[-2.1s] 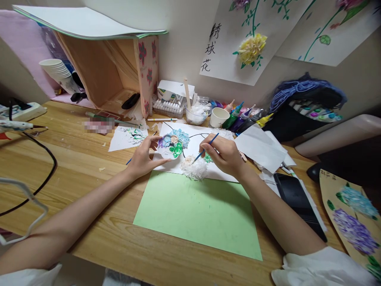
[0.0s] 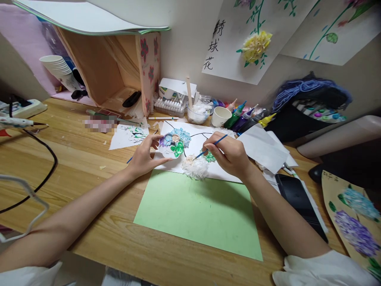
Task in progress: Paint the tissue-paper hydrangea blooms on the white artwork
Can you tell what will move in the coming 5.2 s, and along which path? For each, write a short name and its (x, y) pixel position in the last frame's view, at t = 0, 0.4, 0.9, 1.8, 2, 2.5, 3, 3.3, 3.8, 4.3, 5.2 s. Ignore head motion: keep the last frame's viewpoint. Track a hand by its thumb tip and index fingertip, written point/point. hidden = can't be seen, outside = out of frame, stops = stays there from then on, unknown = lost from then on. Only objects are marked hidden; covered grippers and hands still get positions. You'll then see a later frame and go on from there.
right hand: (205, 147)/(203, 154) (214, 141)/(206, 148) (204, 144)/(195, 145) (214, 144)/(208, 154) (209, 148)/(204, 156) (208, 148)/(202, 156) (209, 148)/(203, 155) (210, 147)/(204, 154) (205, 144)/(197, 145) (208, 143)/(199, 141) (208, 150)/(205, 156)

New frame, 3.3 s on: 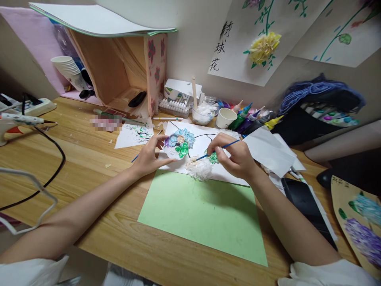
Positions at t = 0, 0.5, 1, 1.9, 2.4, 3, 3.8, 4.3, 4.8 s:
blue paintbrush: (215, 150) (211, 143) (212, 142) (213, 153) (211, 153) (214, 152) (212, 155) (209, 157) (219, 139)
right hand: (215, 148)/(210, 155) (211, 145)/(203, 145) (214, 144)/(205, 142) (214, 151)/(210, 158) (213, 150)/(210, 157) (213, 151)/(211, 158) (211, 154)/(208, 159) (210, 155)/(207, 161) (221, 138)/(213, 142)

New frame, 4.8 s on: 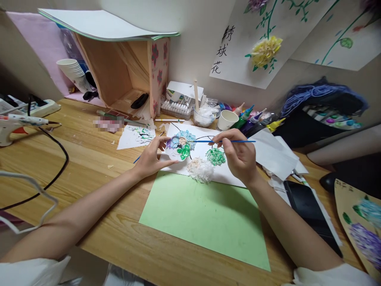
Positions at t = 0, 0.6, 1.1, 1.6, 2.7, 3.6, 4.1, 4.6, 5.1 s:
blue paintbrush: (221, 141) (217, 143) (216, 154) (209, 157) (210, 157) (211, 158) (215, 143) (217, 143) (231, 146)
right hand: (224, 140)/(215, 144) (216, 143)/(208, 145) (217, 147)/(213, 158) (209, 152)/(208, 164) (210, 152)/(209, 163) (211, 152)/(208, 162) (217, 143)/(208, 145) (218, 143)/(209, 145) (231, 139)/(227, 151)

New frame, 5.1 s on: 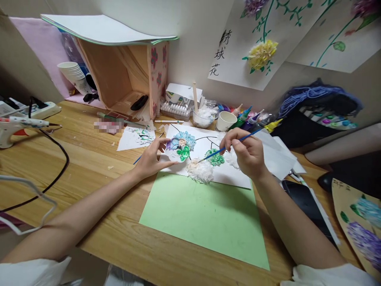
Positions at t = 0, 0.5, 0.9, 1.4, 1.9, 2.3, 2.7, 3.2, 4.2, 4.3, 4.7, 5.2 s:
blue paintbrush: (229, 146) (213, 159) (210, 160) (209, 161) (210, 162) (210, 162) (210, 162) (212, 163) (211, 147) (210, 147) (248, 142) (231, 189)
right hand: (229, 140)/(225, 151) (213, 155)/(210, 164) (211, 157)/(208, 166) (211, 158)/(208, 166) (211, 158)/(208, 166) (210, 159)/(207, 167) (209, 160)/(207, 168) (213, 161)/(211, 169) (212, 149)/(202, 149) (214, 148)/(203, 148) (248, 141)/(237, 142) (228, 187)/(222, 191)

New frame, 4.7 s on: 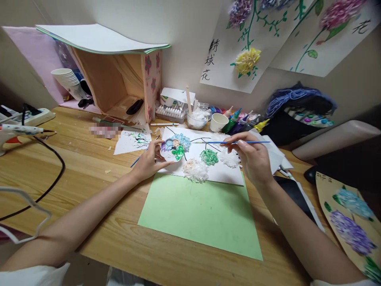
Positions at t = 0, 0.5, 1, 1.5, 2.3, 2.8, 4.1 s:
blue paintbrush: (237, 142) (224, 186) (221, 187) (223, 185) (227, 187) (226, 187) (214, 154)
right hand: (237, 141)/(228, 143) (221, 184)/(216, 189) (218, 186)/(213, 190) (220, 185)/(215, 189) (222, 184)/(217, 189) (222, 184)/(217, 190) (215, 152)/(204, 155)

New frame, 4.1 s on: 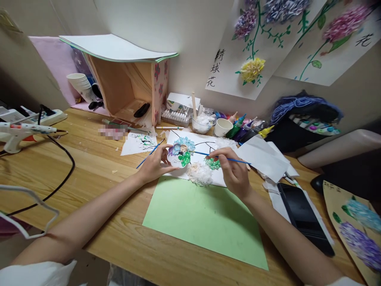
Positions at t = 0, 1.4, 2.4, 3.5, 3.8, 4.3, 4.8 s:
blue paintbrush: (219, 157) (227, 153) (221, 167) (218, 167) (221, 167) stops
right hand: (220, 156)/(209, 158) (230, 150)/(219, 153) (219, 162)/(216, 174) (217, 163)/(214, 175) (219, 162)/(217, 175) stops

